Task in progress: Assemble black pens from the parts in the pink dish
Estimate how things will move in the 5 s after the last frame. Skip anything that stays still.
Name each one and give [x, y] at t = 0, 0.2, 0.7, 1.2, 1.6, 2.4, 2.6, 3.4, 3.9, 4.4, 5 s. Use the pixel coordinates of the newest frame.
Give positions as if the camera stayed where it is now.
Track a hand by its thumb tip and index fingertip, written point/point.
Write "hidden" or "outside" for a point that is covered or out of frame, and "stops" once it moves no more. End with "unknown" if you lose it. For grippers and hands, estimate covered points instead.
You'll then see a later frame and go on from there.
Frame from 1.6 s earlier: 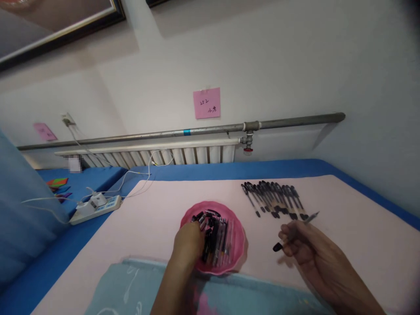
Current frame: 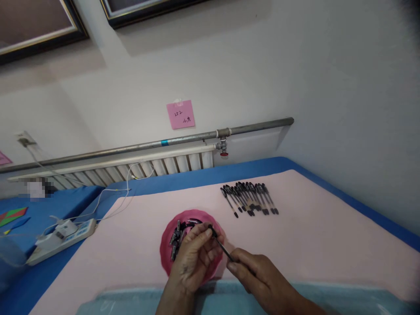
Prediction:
black pen with clear barrel: [230, 257] [230, 257] [233, 256] [237, 248] [239, 243] [243, 243] [242, 246] [234, 257] [237, 254] [237, 253] [234, 249]
black pen grip: [213, 231] [211, 230] [218, 235] [228, 237] [234, 235] [237, 233] [235, 236] [227, 248] [230, 246] [227, 241] [220, 236]
left hand: [212, 230]/[207, 225] [210, 228]/[206, 224] [218, 232]/[213, 227] [234, 237]/[231, 235] [223, 232]/[227, 231] [184, 230]/[189, 229] [189, 230]/[192, 226] [216, 232]/[213, 229] [224, 233]/[218, 231] [220, 231]/[214, 229] [213, 228]/[208, 227]
right hand: [229, 261]/[240, 279] [228, 262]/[240, 278] [229, 258]/[236, 271] [234, 243]/[233, 234] [233, 242]/[233, 230] [235, 241]/[233, 233] [234, 245]/[230, 236] [229, 258]/[224, 255] [231, 254]/[239, 265] [233, 256]/[239, 264] [234, 255]/[236, 256]

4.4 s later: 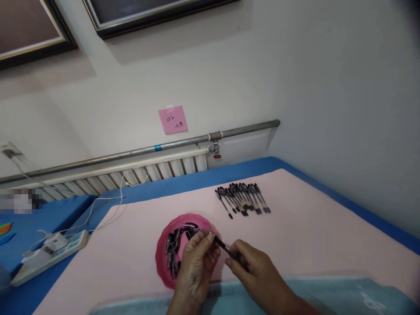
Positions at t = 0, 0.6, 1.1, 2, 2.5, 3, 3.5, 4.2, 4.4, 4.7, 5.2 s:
black pen with clear barrel: [231, 254] [227, 250] [225, 252] [228, 257] [239, 249] [231, 251] [218, 253] [210, 255] [211, 256] [219, 258] [274, 200]
black pen grip: [220, 243] [214, 239] [214, 240] [222, 234] [228, 226] [221, 240] [217, 247] hidden hidden hidden hidden
small silver pen tip: [213, 234] [206, 232] [206, 233] [216, 225] [223, 217] [213, 233] hidden hidden hidden hidden hidden
clear and black pen cap: hidden hidden hidden hidden [183, 227] [195, 235] [198, 236] [199, 235] [204, 238] [213, 242] [266, 191]
left hand: [213, 234]/[208, 232] [207, 231]/[202, 230] [209, 231]/[204, 231] [177, 233]/[177, 230] [185, 228]/[187, 225] [195, 236]/[195, 229] [195, 236]/[196, 229] [196, 232]/[195, 230] [202, 236]/[201, 230] [211, 240]/[211, 236] [200, 230]/[201, 227]
right hand: [227, 258]/[233, 265] [228, 257]/[230, 257] [225, 255]/[230, 266] [228, 240]/[233, 259] [234, 235]/[229, 246] [227, 246]/[226, 252] [224, 251]/[223, 262] [222, 251]/[223, 260] [222, 252]/[225, 261] [223, 252]/[225, 258] [276, 200]/[272, 196]

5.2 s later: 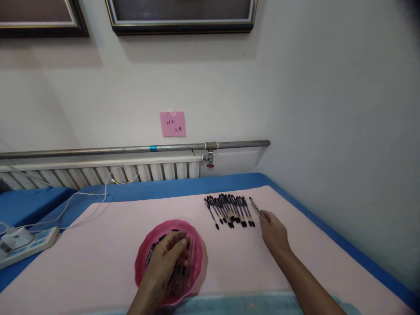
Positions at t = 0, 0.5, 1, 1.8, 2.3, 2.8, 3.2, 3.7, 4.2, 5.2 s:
black pen with clear barrel: [261, 214] [248, 227] [244, 244] [241, 238] stops
black pen with clear barrel: hidden hidden hidden hidden [176, 262] [224, 264] [223, 266] [221, 265] [206, 272] [220, 273]
clear and black pen cap: [253, 205] [237, 220] [239, 234] [239, 230] stops
thin black ink refill: hidden hidden hidden hidden hidden hidden hidden hidden [176, 234] [214, 256]
left hand: [188, 237]/[188, 234] [180, 236]/[181, 232] [178, 234]/[178, 232] [160, 252]/[157, 259] [178, 244]/[178, 251] [176, 242]/[179, 243] [173, 252]/[175, 252] [171, 241]/[170, 249] [180, 231]/[176, 234] [166, 227]/[166, 230]
right hand: [261, 214]/[258, 209] [254, 230]/[248, 225] [250, 247]/[250, 251] [233, 250]/[234, 255] [227, 255]/[226, 260] [221, 263]/[216, 253] [219, 267]/[213, 258] [218, 269]/[212, 262] [210, 290]/[205, 290] [215, 269]/[215, 277]

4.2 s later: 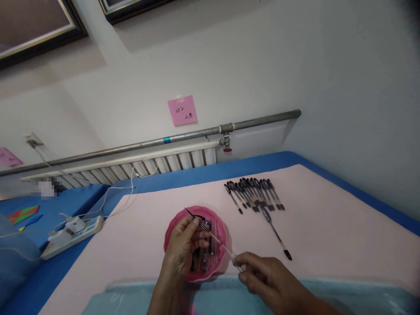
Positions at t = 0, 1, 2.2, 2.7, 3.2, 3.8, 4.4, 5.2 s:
black pen with clear barrel: [232, 255] [248, 258] [272, 232] [271, 234] [268, 234] [267, 236] [267, 236] [267, 229]
thin black ink refill: [198, 220] [240, 241] [275, 230] [274, 231] [271, 232] hidden hidden hidden
small black pen end plug: hidden hidden [241, 247] [245, 252] [244, 252] [246, 249] [247, 252] [252, 251]
left hand: [202, 218]/[199, 220] [188, 215]/[188, 217] [246, 250]/[242, 246] [250, 254]/[243, 252] [249, 253]/[242, 251] [245, 240]/[244, 242] [246, 240]/[257, 265] [258, 248]/[257, 264]
right hand: [239, 273]/[234, 272] [242, 253]/[243, 262] [266, 230]/[266, 230] [264, 233]/[263, 234] [260, 234]/[258, 237] [260, 231]/[261, 236] stops

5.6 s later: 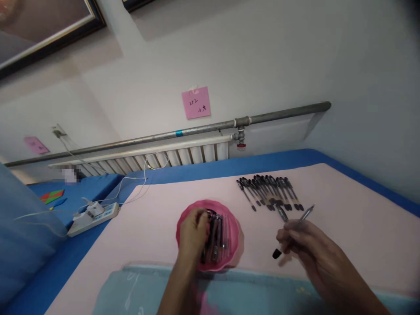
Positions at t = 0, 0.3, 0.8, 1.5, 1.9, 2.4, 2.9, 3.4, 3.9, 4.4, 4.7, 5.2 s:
black pen with clear barrel: [293, 232] [289, 248] [288, 250] [266, 259] [264, 255] [267, 255] [270, 254] [267, 248] [278, 241] [279, 242] [279, 243] [270, 253]
small black pen end plug: [277, 254] [294, 278] [297, 284] hidden hidden hidden hidden hidden hidden hidden hidden hidden
black pen grip: hidden hidden hidden [228, 221] [233, 223] [247, 231] [255, 237] [256, 235] [266, 227] [266, 227] [265, 228] [254, 241]
right hand: [287, 225]/[287, 227] [280, 230]/[282, 240] [278, 236]/[280, 248] [261, 256]/[257, 268] [260, 255]/[258, 267] [261, 253]/[260, 267] [261, 248]/[264, 258] [264, 244]/[263, 254] [271, 233]/[272, 246] [271, 237]/[271, 249] [272, 239]/[272, 250] [264, 250]/[263, 259]

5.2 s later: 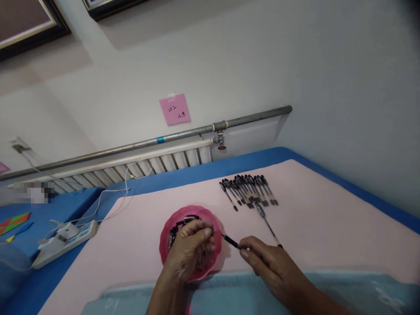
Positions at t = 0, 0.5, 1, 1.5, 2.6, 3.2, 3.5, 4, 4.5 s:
black pen with clear barrel: [246, 251] [245, 252] [243, 256] [243, 261] [238, 256] [239, 258] [237, 259] [236, 256] [236, 255]
black pen grip: [232, 242] [230, 244] [228, 248] [227, 252] [226, 246] [227, 251] [226, 250] [225, 246] [226, 246]
small silver pen tip: [213, 229] [217, 234] [219, 243] [218, 247] [216, 236] [216, 242] [215, 240] hidden hidden
left hand: [212, 229]/[211, 225] [213, 234]/[213, 232] [220, 241]/[219, 239] [218, 243]/[214, 244] [219, 237]/[216, 233] [221, 240]/[214, 244] [220, 240]/[216, 243] [219, 233]/[216, 237] [220, 233]/[220, 232]
right hand: [240, 249]/[240, 259] [240, 252]/[240, 261] [239, 255]/[241, 265] [240, 262]/[238, 267] [234, 252]/[236, 264] [235, 259]/[234, 266] [231, 252]/[237, 267] [232, 251]/[234, 264] [233, 252]/[233, 263]

